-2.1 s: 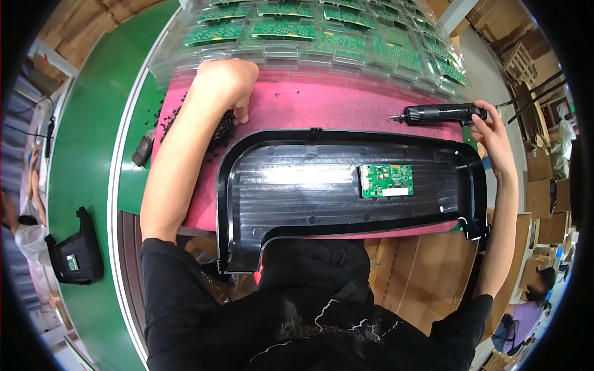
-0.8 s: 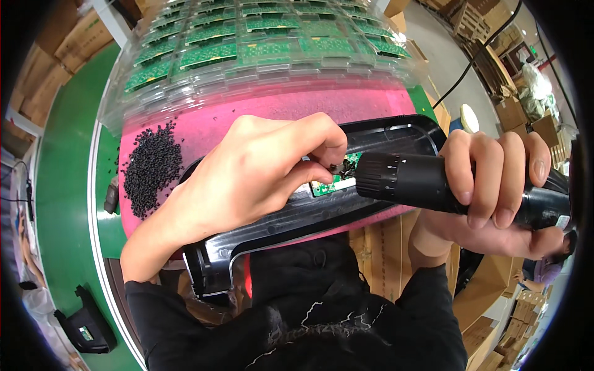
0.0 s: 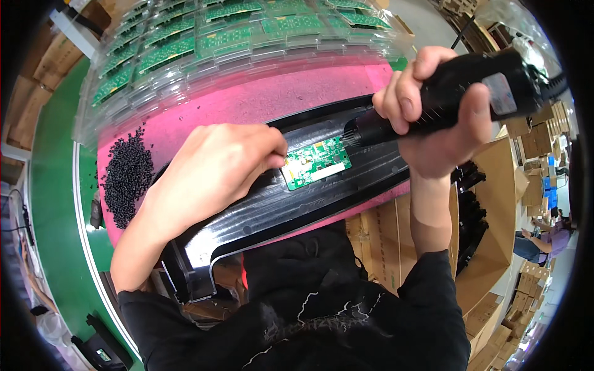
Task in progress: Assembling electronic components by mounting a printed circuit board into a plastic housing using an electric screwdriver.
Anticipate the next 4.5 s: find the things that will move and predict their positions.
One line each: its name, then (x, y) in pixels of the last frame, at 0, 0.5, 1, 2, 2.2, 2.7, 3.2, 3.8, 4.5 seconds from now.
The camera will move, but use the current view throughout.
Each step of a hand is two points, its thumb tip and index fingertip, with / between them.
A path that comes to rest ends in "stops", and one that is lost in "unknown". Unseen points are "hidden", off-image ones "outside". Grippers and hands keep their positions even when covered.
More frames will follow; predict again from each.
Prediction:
black electric screwdriver: (445, 96) (423, 80) (414, 75) (435, 184) (432, 184) (407, 102) (370, 70) (406, 135) (414, 146)
left hand: (274, 157)/(275, 145) (281, 186)/(280, 175) (276, 183)/(271, 179) (300, 173)/(300, 158) (299, 171)/(297, 154) (277, 136)/(258, 139) (257, 149)/(260, 139) (289, 164)/(280, 147) (286, 160)/(284, 143)
right hand: (497, 94)/(416, 66) (445, 52)/(383, 54) (427, 60)/(368, 57) (535, 288)/(540, 190) (536, 273)/(538, 170) (469, 121)/(346, 78) (317, 95)/(276, 87) (553, 197)/(474, 94) (497, 231)/(380, 128)

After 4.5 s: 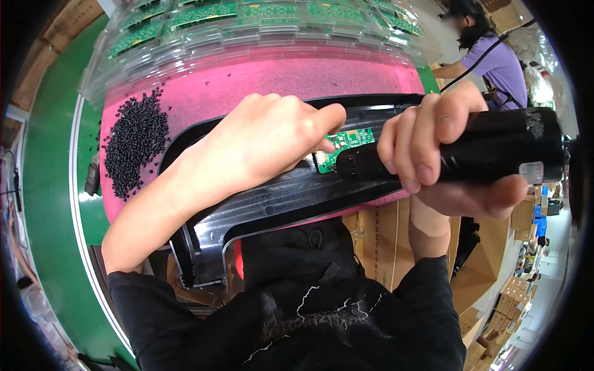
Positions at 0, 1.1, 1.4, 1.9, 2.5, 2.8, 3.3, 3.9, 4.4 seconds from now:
black electric screwdriver: (455, 148) (442, 129) (457, 149) (491, 138) (476, 120) (476, 120) (422, 65) (418, 68) (418, 68)
black plastic housing with circuit board: (302, 165) (302, 165) (302, 165) (302, 165) (302, 165) (302, 165) (301, 158) (314, 133) (64, 171)
left hand: (321, 144)/(322, 126) (306, 150)/(322, 134) (333, 159)/(355, 129) (338, 184)/(355, 92) (307, 123)/(324, 101) (301, 113)/(308, 90) (283, 127)/(283, 96) (152, 136)/(142, 116) (50, 234)/(35, 221)
right hand: (527, 223)/(455, 125) (501, 161)/(408, 91) (551, 172)/(531, 116) (535, 143)/(519, 99) (490, 118)/(478, 85) (474, 119)/(465, 80) (462, 54)/(448, 53) (458, 186)/(470, 187) (422, 196)/(429, 199)

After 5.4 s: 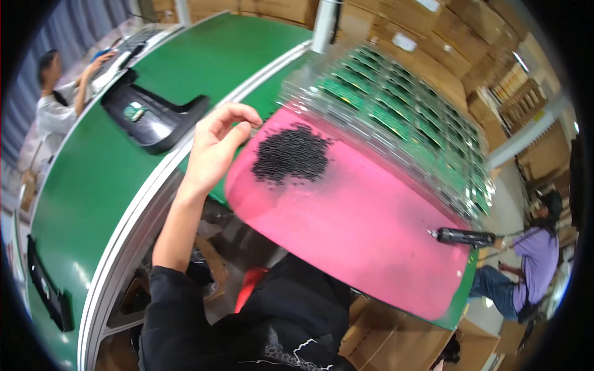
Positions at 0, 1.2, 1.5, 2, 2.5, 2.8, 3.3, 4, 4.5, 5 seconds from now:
black electric screwdriver: (464, 237) (464, 237) (464, 237) (464, 237) (464, 237) (464, 237) (464, 237) (456, 220) (461, 221) (489, 207)
green circuit board: hidden (424, 127) (424, 127) (402, 194) (416, 229) (398, 243) (393, 244) stops
left hand: (234, 131)/(241, 123) (362, 211)/(363, 196) (351, 213)/(369, 206) (382, 193)/(403, 164) (395, 224)/(408, 205) (367, 247)/(387, 224) (363, 248)/(380, 226) (309, 159)/(317, 149) (336, 146)/(327, 140) (383, 199)/(384, 192)
right hand: (468, 312)/(465, 304) (442, 230)/(450, 213) (422, 154)/(427, 140) (428, 213)/(431, 188) (422, 256)/(445, 228) (404, 265)/(420, 241) (400, 266)/(414, 243) (476, 240)/(490, 221) (482, 211)/(498, 217) (513, 205)/(509, 184)

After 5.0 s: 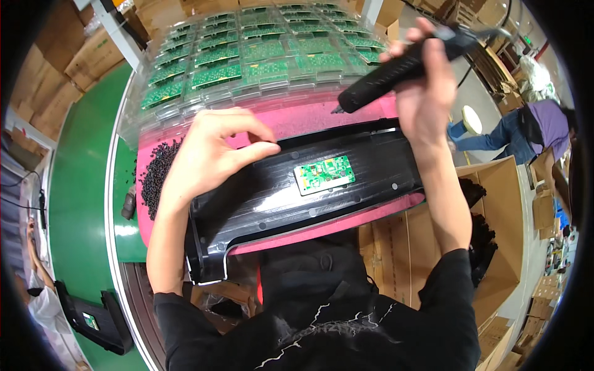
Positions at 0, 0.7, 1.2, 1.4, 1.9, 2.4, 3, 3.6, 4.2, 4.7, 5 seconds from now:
black electric screwdriver: (404, 68) (423, 142) (414, 102) (407, 99) (393, 93) (404, 139) (396, 126) (359, 107) (354, 107) (347, 107) (342, 103)
left hand: (272, 150)/(268, 142) (313, 172)/(313, 161) (312, 174)/(311, 166) (314, 184)/(313, 176) (306, 186)/(315, 175) (320, 180)/(316, 167) (303, 160)/(305, 150) (305, 145)/(285, 149) (294, 158)/(291, 153) stops
right hand: (437, 44)/(414, 26) (532, 181)/(494, 114) (460, 95)/(411, 79) (443, 88)/(404, 78) (420, 80)/(381, 73) (511, 129)/(468, 92) (502, 111)/(427, 59) (424, 85)/(362, 74) (426, 88)/(356, 70) (413, 84)/(346, 70) (378, 72)/(317, 73)

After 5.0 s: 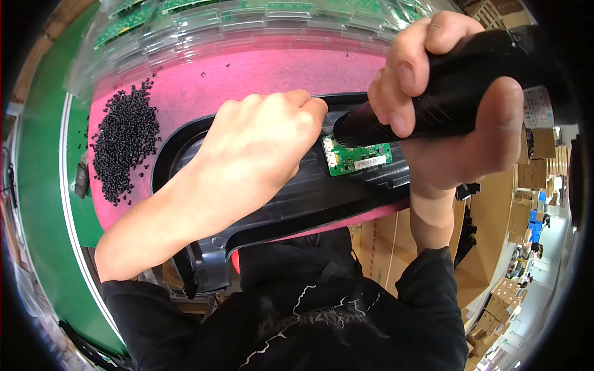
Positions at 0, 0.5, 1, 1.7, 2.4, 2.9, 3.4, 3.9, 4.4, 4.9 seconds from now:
black electric screwdriver: (455, 88) (435, 70) (466, 146) (456, 169) (458, 158) (461, 151) (447, 89) (448, 96) (468, 137) (460, 152)
left hand: (306, 127)/(307, 119) (310, 136)/(305, 122) (338, 147)/(338, 132) (340, 153)/(353, 142) (326, 108)/(333, 98) (333, 124)/(330, 107) (322, 134)/(315, 127) (320, 137)/(319, 125) (329, 165)/(325, 150) (335, 162)/(342, 148)
right hand: (551, 102)/(423, 16) (526, 126)/(419, 41) unknown

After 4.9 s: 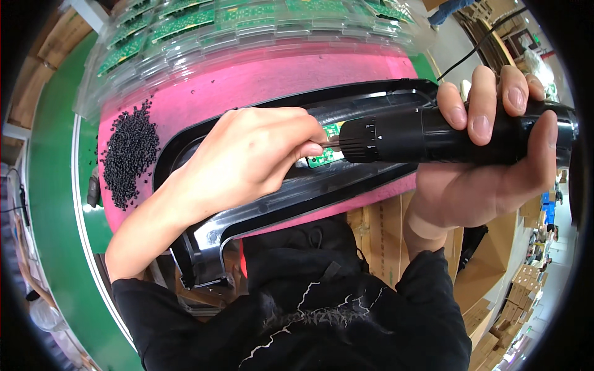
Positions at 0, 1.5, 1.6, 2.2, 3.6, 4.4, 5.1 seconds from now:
black electric screwdriver: (450, 134) (440, 95) (441, 96) (454, 86) (419, 70) stops
black plastic housing: hidden hidden hidden hidden (448, 178) (506, 208) (353, 170)
left hand: (309, 152)/(312, 139) (288, 164)/(302, 140) (288, 164)/(302, 140) (290, 142)/(295, 125) (39, 230)/(31, 223) (60, 243)/(53, 236) (203, 206)/(178, 148)
right hand: (558, 133)/(536, 88) (454, 77)/(464, 45) (453, 75)/(462, 42) (453, 63)/(446, 51) (424, 174)/(438, 184) (503, 203)/(504, 203) (414, 198)/(422, 187)

